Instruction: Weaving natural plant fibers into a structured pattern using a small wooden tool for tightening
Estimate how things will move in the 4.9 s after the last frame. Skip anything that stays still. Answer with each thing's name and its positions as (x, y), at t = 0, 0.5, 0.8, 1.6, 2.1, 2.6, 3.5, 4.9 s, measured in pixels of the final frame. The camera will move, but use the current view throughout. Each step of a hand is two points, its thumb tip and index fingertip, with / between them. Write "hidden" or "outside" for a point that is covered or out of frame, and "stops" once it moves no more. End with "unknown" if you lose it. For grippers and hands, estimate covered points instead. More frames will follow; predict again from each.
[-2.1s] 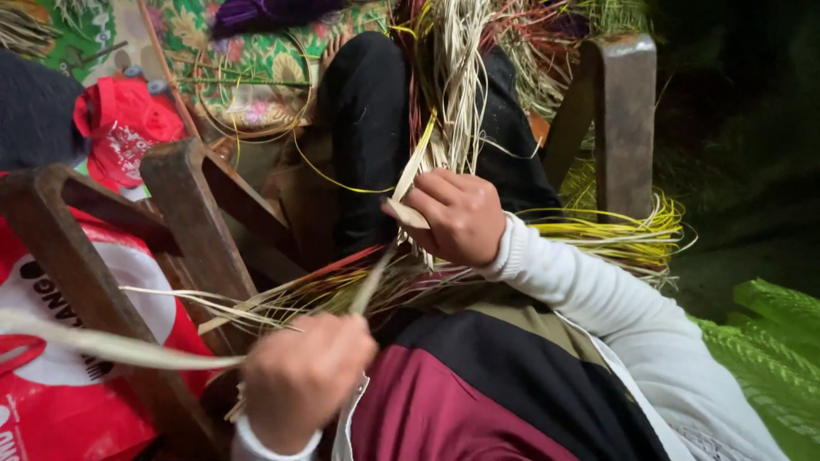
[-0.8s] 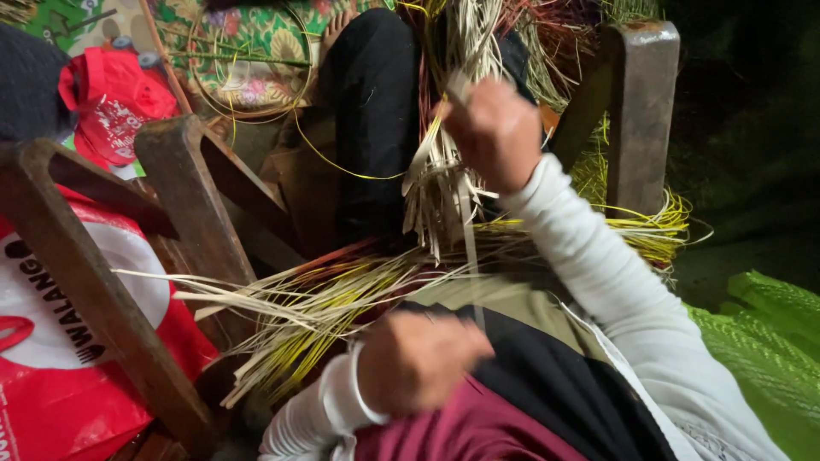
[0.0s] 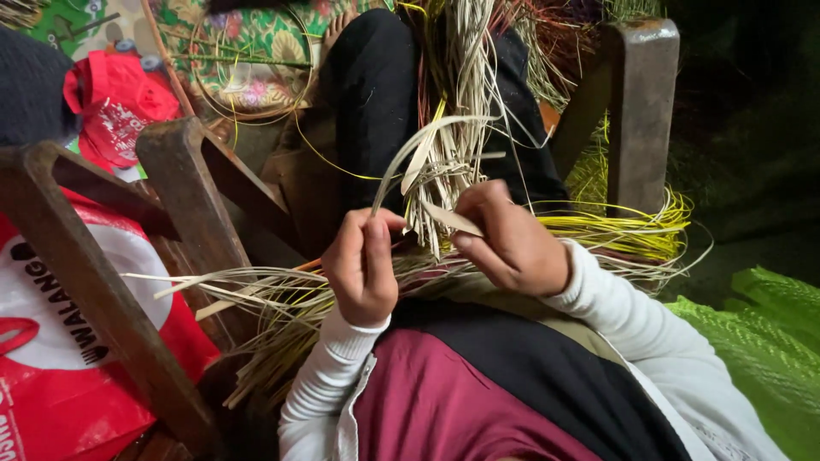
flat wooden tool: (456, 223) (442, 205) (447, 216) (520, 145) (444, 184) (461, 231) (505, 155) (478, 190)
long pale fiber strip: (410, 143) (496, 190) (478, 203) (389, 211) (432, 224) (394, 191) (421, 231) (422, 246)
left hand: (374, 220)/(400, 228) (443, 241)/(441, 251) (453, 255)/(443, 275) (372, 238)/(380, 260) (421, 238)/(421, 261) (382, 215)/(401, 240) (412, 254)/(414, 275) (389, 279)/(389, 284)
right hand: (460, 243)/(461, 203) (447, 230)/(444, 231) (461, 229)/(461, 253) (553, 127)/(510, 143) (457, 196)/(458, 212) (485, 229)/(452, 224) (512, 185)/(485, 140) (476, 188)/(473, 207)

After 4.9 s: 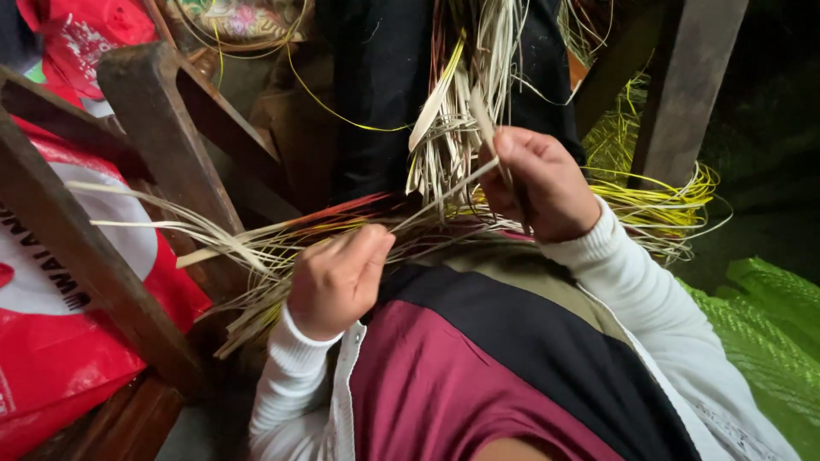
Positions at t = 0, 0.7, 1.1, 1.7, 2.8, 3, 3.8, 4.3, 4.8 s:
flat wooden tool: (496, 147) (434, 178) (444, 178) (456, 178) (616, 126) (656, 130) (666, 204) (510, 237) (709, 326)
long pale fiber strip: (429, 207) (430, 221) (405, 215) (452, 217) (482, 212) (450, 188) (434, 163) (422, 145) (467, 345)
left hand: (390, 242)/(390, 248) (442, 233)/(420, 209) (386, 236)/(388, 239) (451, 219)/(445, 225) (449, 233)/(431, 222) (358, 218)/(335, 197) unknown
right hand: (494, 145)/(489, 167) (442, 194)/(466, 198) (545, 123)/(534, 152) (469, 225)/(456, 179) (595, 142)/(586, 142) (695, 96)/(649, 128) (623, 225)/(596, 195) (497, 242)/(458, 180) (677, 324)/(649, 319)

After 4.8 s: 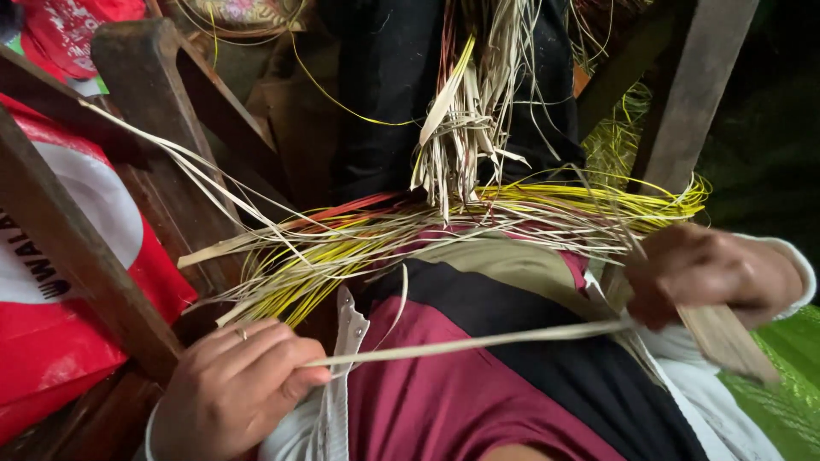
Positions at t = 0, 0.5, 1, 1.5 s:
flat wooden tool: (711, 327) (732, 148) (752, 376) hidden
long pale fiber strip: (474, 342) (492, 183) (391, 371) (490, 296)
left hand: (328, 368)/(316, 358) (397, 249)/(399, 212) (2, 347)/(16, 338) (405, 322)/(424, 301)
right hand: (682, 324)/(651, 320) (662, 174)/(648, 160) (665, 374)/(666, 374) (591, 330)/(580, 277)

